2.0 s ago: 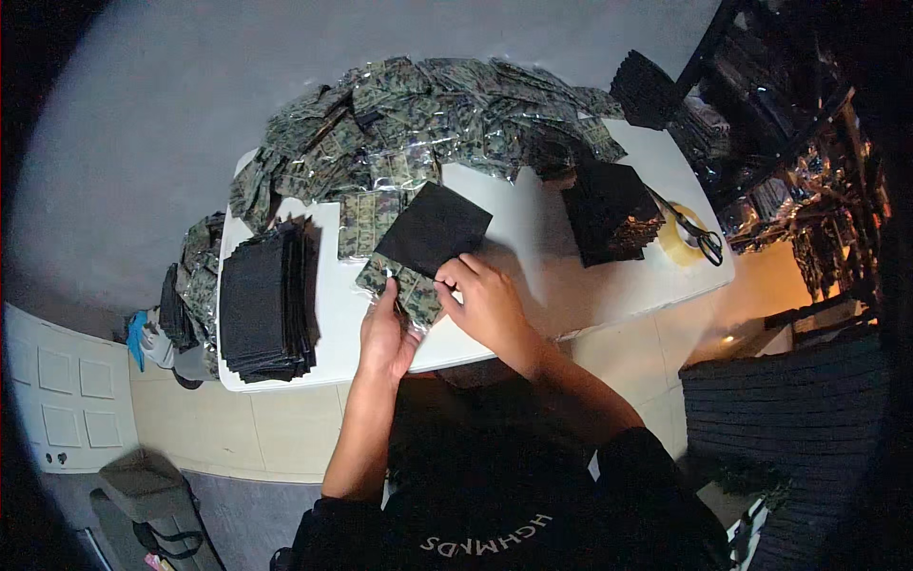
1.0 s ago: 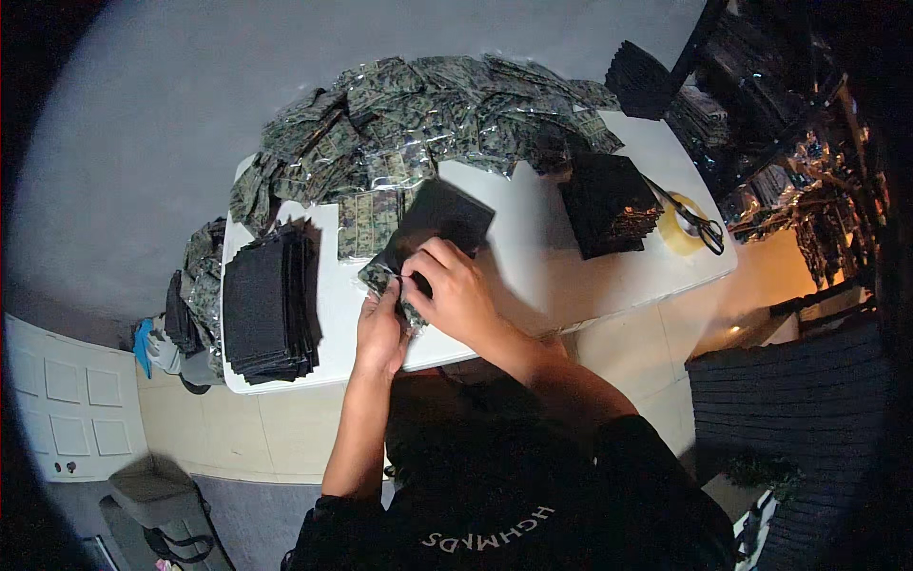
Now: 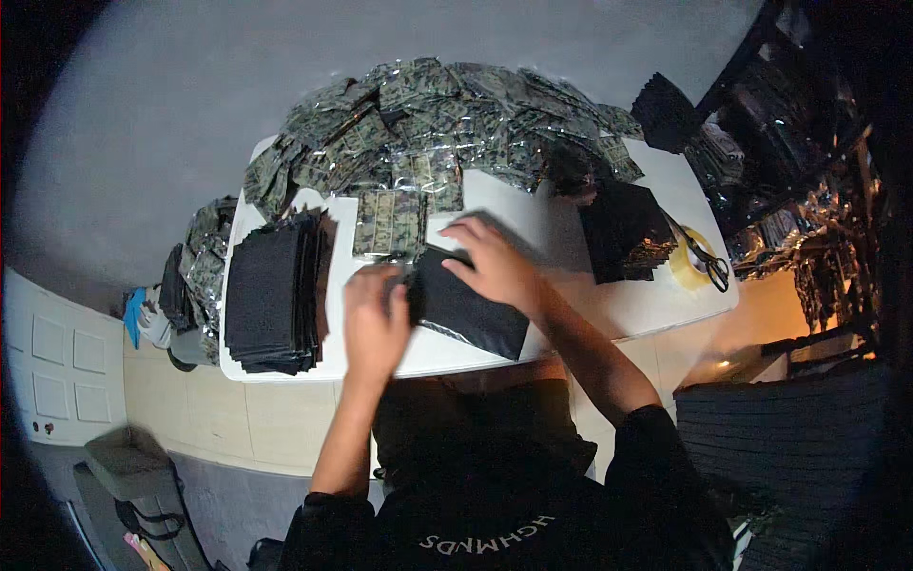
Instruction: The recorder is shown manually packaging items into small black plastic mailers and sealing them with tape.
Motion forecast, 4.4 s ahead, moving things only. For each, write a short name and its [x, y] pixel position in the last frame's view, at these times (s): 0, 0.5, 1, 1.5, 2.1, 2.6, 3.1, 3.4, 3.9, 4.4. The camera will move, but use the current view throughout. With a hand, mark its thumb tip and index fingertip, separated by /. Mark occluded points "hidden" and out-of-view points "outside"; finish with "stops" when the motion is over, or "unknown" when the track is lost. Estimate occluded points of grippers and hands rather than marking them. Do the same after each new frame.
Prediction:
black plastic mailer: [468, 304] [479, 311] [467, 308] [433, 278] [433, 309] [422, 303] [442, 249] [449, 247] [463, 250] [463, 261]
camouflage item in clear wrapper: [409, 268] [419, 262] [428, 256] [421, 212] [437, 252] [435, 247] [443, 194] [445, 174] [450, 190] hidden
left hand: [401, 288]/[392, 267] [474, 319]/[428, 274] [422, 310]/[394, 274] [375, 255]/[352, 210] [395, 274]/[391, 266] [391, 270]/[388, 264] [370, 221]/[369, 212] [369, 219]/[367, 208] [394, 244]/[391, 235] [393, 257]/[390, 246]
right hand: [449, 263]/[444, 233] [438, 292]/[428, 251] [431, 269]/[435, 241] [462, 228]/[472, 186] [487, 272]/[485, 260] [488, 268]/[482, 253] [509, 208]/[514, 199] [515, 194]/[519, 185] [526, 222]/[532, 211] [528, 229]/[534, 218]

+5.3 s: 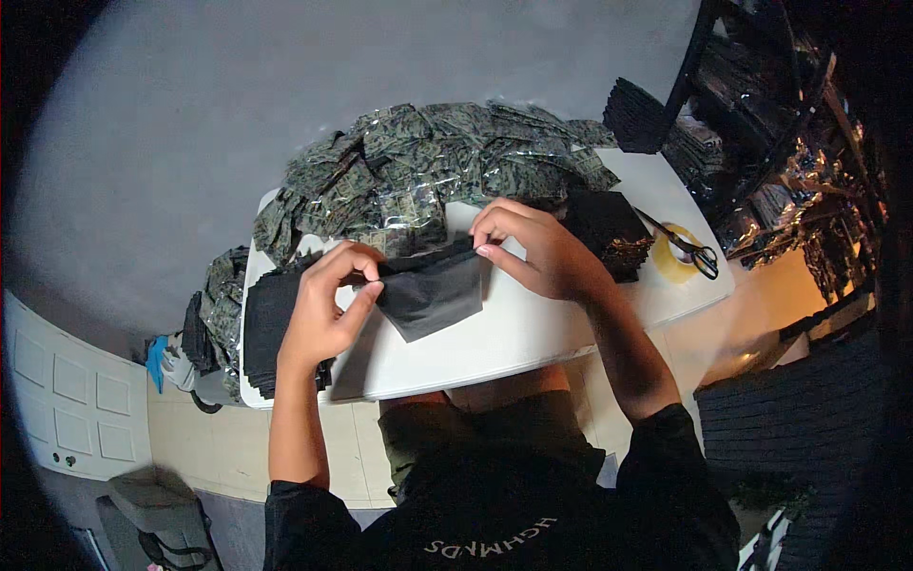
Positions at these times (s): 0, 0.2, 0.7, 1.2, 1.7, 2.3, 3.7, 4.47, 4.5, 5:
black plastic mailer: [431, 293] [430, 292] [433, 298] [443, 311] [442, 302] [443, 313] [440, 343] [431, 336] stops
left hand: [372, 284]/[366, 277] [377, 292]/[370, 285] [377, 274]/[370, 268] [419, 337]/[415, 318] [461, 357]/[439, 314] [420, 316]/[395, 291] [409, 296]/[389, 300] [385, 295]/[378, 289] [388, 301]/[381, 286] [437, 352]/[426, 311]
right hand: [484, 257]/[483, 247] [485, 261]/[482, 254] [481, 248]/[481, 241] [472, 334]/[471, 307] [447, 347]/[450, 308] [456, 331]/[482, 279] [479, 340]/[486, 331] [495, 335]/[495, 328] [494, 334]/[494, 325] [473, 365]/[458, 335]

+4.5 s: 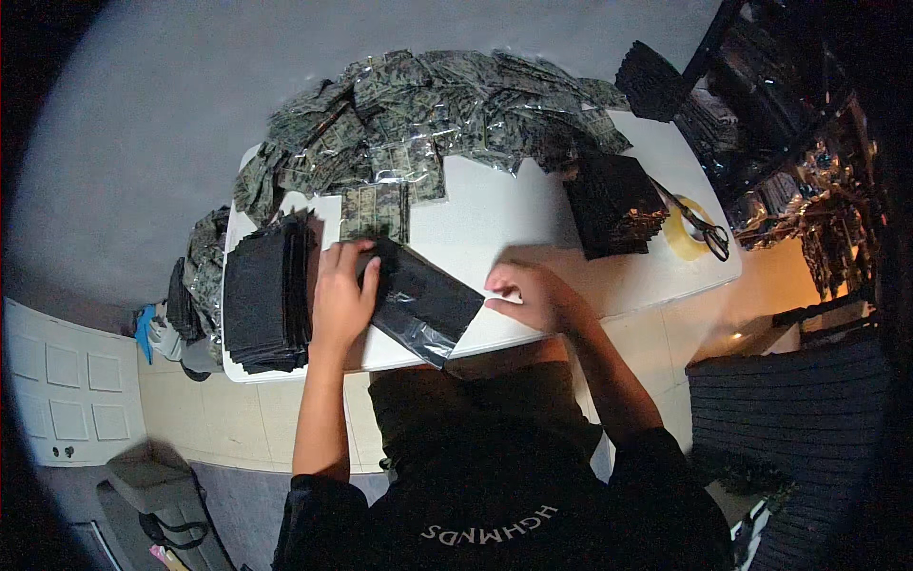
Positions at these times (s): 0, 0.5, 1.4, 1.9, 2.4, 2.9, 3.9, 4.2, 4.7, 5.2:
black plastic mailer: [422, 301] [416, 299] [404, 271] [414, 281] [421, 239] [426, 228] [416, 224] [415, 224] [443, 219] [452, 225]
left hand: [375, 264]/[368, 247] [428, 320]/[417, 274] [341, 251]/[367, 257] [365, 269]/[356, 268] [365, 239]/[357, 239] [353, 220]/[355, 223] [371, 232]/[380, 225] [366, 229]/[373, 224] [388, 250]/[393, 249] [385, 240]/[391, 248]
right hand: [491, 301]/[491, 290] [468, 334]/[452, 301] [452, 296]/[454, 284] [449, 258]/[457, 253] [479, 219]/[496, 225] [492, 212]/[502, 221] [473, 242]/[489, 260] [491, 219]/[497, 244] [503, 173]/[501, 203] [507, 178]/[507, 202]

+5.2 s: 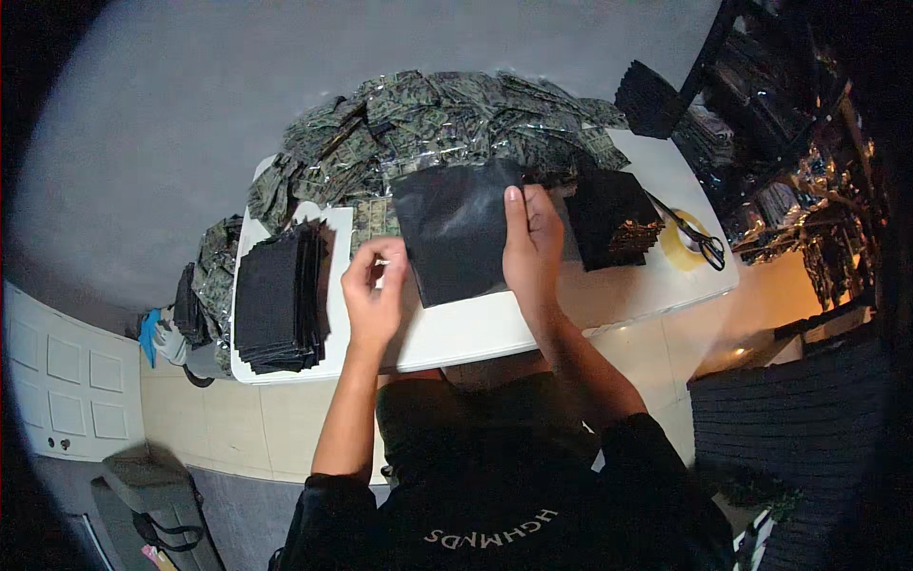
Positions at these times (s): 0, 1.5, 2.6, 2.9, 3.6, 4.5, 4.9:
black plastic mailer: [456, 234] [442, 246] [448, 296] stops
left hand: [394, 248]/[400, 256] [407, 260]/[397, 258] [384, 255]/[383, 249] [444, 329]/[441, 301] [486, 358]/[454, 303] [474, 330]/[451, 278] [454, 320]/[433, 275]
right hand: [508, 191]/[508, 214] [476, 233]/[488, 223] [485, 235]/[498, 215] [470, 327]/[474, 294] [461, 347]/[463, 303] [455, 326]/[459, 280] [458, 329]/[466, 282]

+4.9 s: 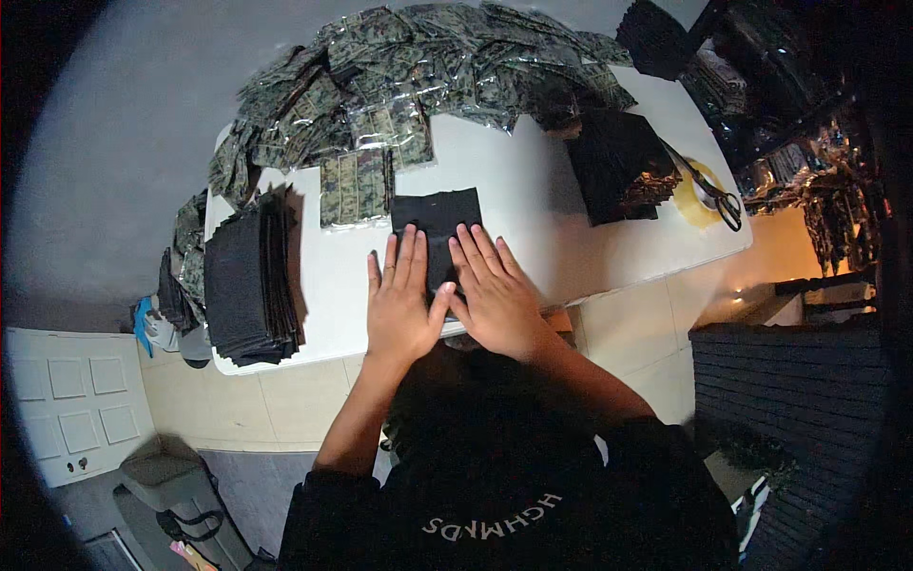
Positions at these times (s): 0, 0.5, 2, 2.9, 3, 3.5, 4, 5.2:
black plastic mailer: [438, 254] [441, 256] [439, 252] [450, 267] [453, 266] [452, 269] [451, 267] [446, 261]
left hand: [447, 285]/[421, 235] [453, 350]/[419, 295] [418, 253]/[370, 217] [415, 346]/[417, 318] [418, 318]/[418, 288] [474, 267]/[447, 206] [469, 266]/[445, 207] [437, 353]/[434, 313]
right hand: [452, 294]/[459, 241] [462, 351]/[459, 294] [457, 279]/[478, 215] [502, 336]/[489, 302] [495, 310]/[486, 275] [453, 257]/[458, 205] [457, 274]/[458, 219] [482, 367]/[463, 331]

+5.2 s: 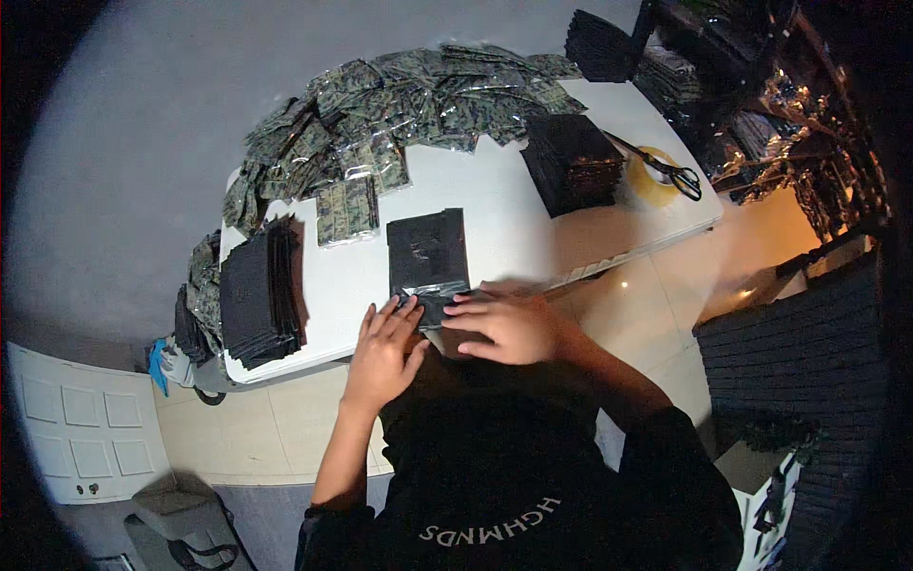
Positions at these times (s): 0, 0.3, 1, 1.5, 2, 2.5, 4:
piece of clear tape: hidden hidden [514, 295] [420, 225] [436, 196] hidden [417, 202]
left hand: [424, 345]/[419, 310] [466, 315]/[462, 300] [519, 317]/[513, 311] [424, 271]/[408, 231] [444, 247]/[422, 202] unknown
right hand: [464, 353]/[446, 324] [505, 241]/[490, 233] [502, 246]/[490, 237] [457, 251]/[455, 221] [427, 251]/[426, 211] [430, 264]/[424, 225] [456, 313]/[446, 300]

